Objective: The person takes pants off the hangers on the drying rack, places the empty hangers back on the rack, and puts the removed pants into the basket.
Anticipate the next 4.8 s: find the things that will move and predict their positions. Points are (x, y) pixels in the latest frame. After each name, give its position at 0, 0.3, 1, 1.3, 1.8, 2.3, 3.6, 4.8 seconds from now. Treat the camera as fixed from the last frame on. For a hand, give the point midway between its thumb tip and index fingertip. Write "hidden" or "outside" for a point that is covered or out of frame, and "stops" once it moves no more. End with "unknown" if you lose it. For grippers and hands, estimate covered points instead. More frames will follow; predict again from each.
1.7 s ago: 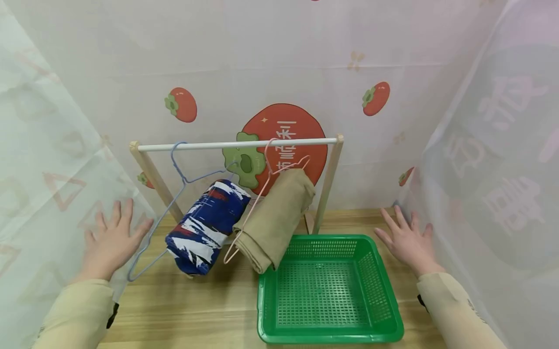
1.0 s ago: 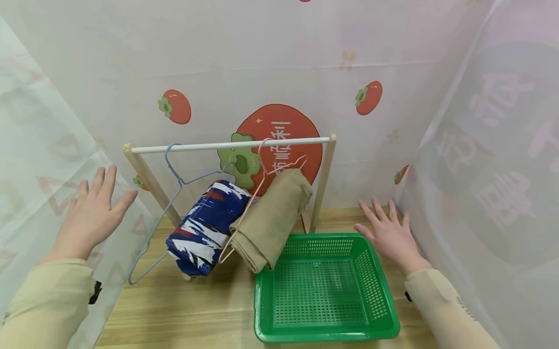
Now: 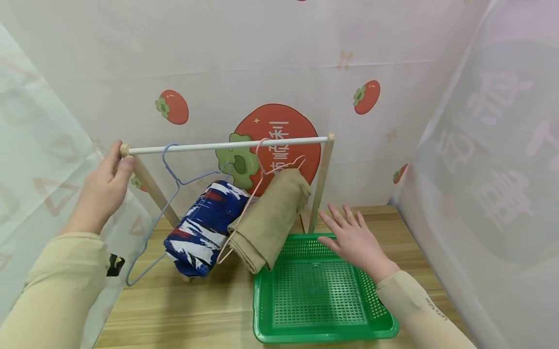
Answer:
right hand: (316, 227) (305, 230) unknown

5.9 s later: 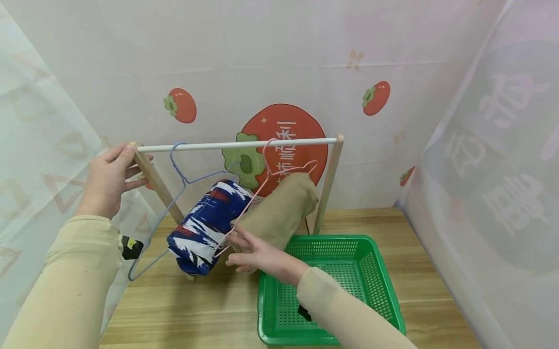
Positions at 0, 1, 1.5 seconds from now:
right hand: (226, 239) (233, 238) (244, 244)

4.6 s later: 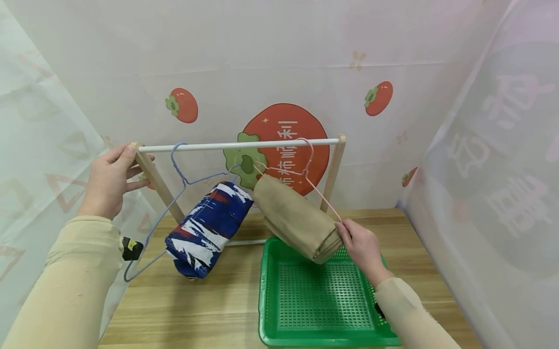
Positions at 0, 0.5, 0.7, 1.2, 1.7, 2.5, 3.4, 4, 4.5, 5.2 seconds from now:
khaki folded pants: (297, 218) (298, 219) (296, 220) (297, 222) (298, 222) (291, 228) (285, 234) (282, 240) (281, 247) (284, 249)
pink wire hanger: (306, 192) (306, 192) (306, 192) (306, 193) (308, 191) (306, 191) (302, 192) (299, 196) (297, 202) (299, 205)
right hand: (337, 231) (339, 227) (339, 228) (340, 226) (345, 226) (345, 228) (346, 233) (346, 235) (347, 239) (347, 243)

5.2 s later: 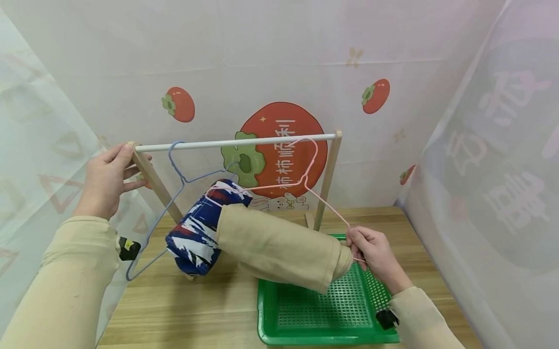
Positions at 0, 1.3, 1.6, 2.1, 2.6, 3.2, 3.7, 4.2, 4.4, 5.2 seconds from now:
khaki folded pants: (282, 247) (288, 249) (289, 249) (288, 246) (284, 244) (281, 243) (277, 235) (275, 229) stops
left hand: (130, 145) (190, 170) (247, 210) (294, 264) (308, 271) (311, 262) (323, 265) (315, 249) (311, 246) (292, 247)
right hand: (346, 240) (347, 245) (346, 245) (346, 245) (343, 247) (339, 249) (333, 246) stops

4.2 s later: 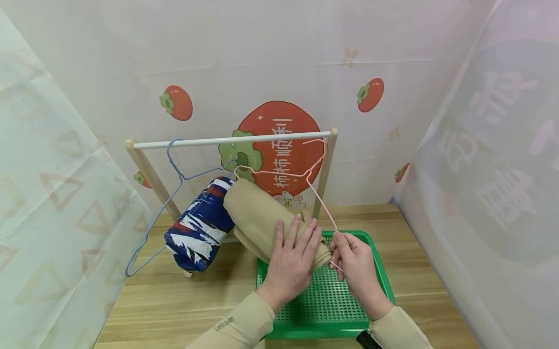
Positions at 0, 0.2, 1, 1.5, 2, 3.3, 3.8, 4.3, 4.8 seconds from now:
khaki folded pants: (273, 225) (273, 225) (273, 222) (273, 225) (272, 225) (281, 231) (284, 231) (283, 231) (287, 228)
left hand: (312, 244) (307, 241) (289, 242) (270, 242) (284, 245) (284, 233) (284, 232) (281, 230) (276, 225)
right hand: (329, 242) (328, 241) (330, 240) (332, 241) (336, 244) (339, 245) (340, 243) (339, 243) (344, 243)

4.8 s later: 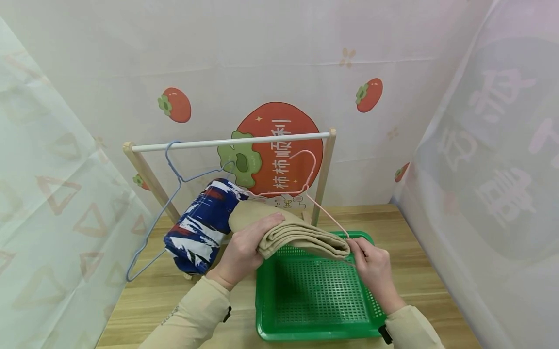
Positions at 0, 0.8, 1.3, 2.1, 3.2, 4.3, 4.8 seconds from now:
khaki folded pants: (284, 231) (284, 229) (285, 228) (289, 232) (284, 242) stops
pink wire hanger: (302, 208) (302, 209) (304, 209) (308, 212) (320, 200) (318, 189) (317, 190)
left hand: (274, 228) (269, 221) (266, 218) (264, 213) stops
right hand: (343, 245) (343, 246) (344, 247) (347, 249) (359, 239) (359, 229) (355, 228)

